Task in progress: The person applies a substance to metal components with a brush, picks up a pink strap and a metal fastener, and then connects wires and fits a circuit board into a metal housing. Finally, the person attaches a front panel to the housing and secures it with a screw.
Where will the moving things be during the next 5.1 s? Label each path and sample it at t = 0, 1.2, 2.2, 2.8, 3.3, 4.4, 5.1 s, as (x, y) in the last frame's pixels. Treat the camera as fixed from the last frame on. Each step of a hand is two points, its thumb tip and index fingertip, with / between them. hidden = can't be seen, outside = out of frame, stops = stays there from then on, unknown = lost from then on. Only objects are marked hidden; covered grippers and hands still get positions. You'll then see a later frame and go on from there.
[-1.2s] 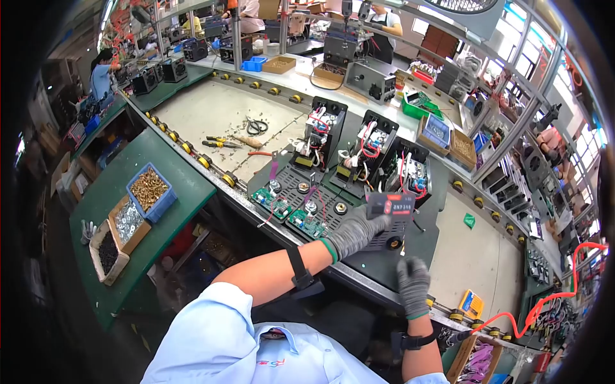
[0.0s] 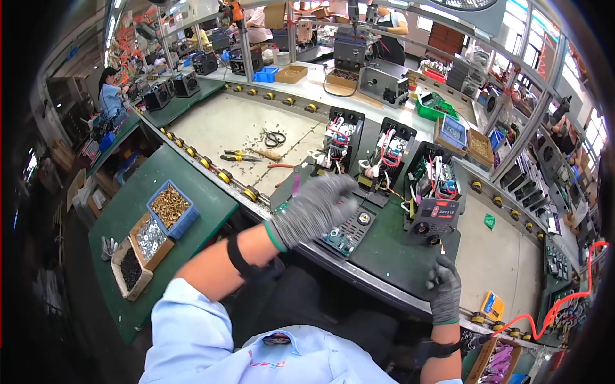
black vented panel with green circuit board and pink strap: (347, 229) (347, 229) (350, 225) (350, 226) (348, 225) (350, 231) (356, 246)
small silver metal fastener: hidden (396, 252) hidden hidden (368, 244) hidden hidden
left hand: (361, 207)/(358, 191) (372, 244)/(380, 237) (363, 248)/(368, 243) (360, 246)/(366, 237) (357, 243)/(356, 236) (339, 244)/(345, 232) (340, 265)/(345, 227)
right hand: (436, 265)/(437, 260) (394, 259)/(393, 246) (375, 256)/(366, 252) (369, 250)/(366, 248) (371, 245)/(369, 240) (381, 270)/(381, 262) (390, 264)/(388, 260)

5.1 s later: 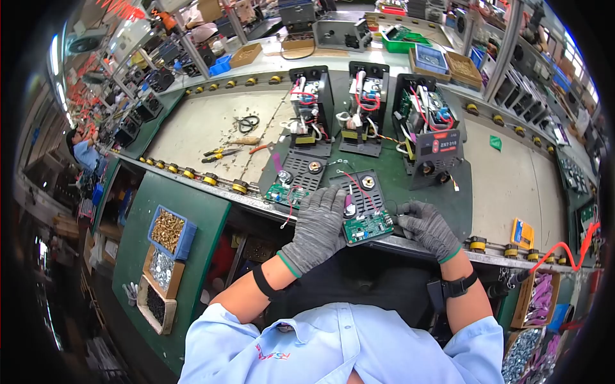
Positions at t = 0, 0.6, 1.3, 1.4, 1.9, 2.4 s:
black vented panel with green circuit board and pink strap: (361, 206) (366, 209) (359, 100) (358, 98) (354, 126) (350, 121)
left hand: (349, 234)/(340, 192) (350, 225)/(359, 199) (359, 101)/(366, 94) (358, 95)/(360, 90) (340, 118)/(353, 106) (340, 115)/(337, 97)
right hand: (401, 218)/(399, 214) (401, 221)/(398, 218) (377, 145)/(374, 137) (369, 138)/(369, 129) (367, 135)/(361, 133) (360, 142)/(358, 139)

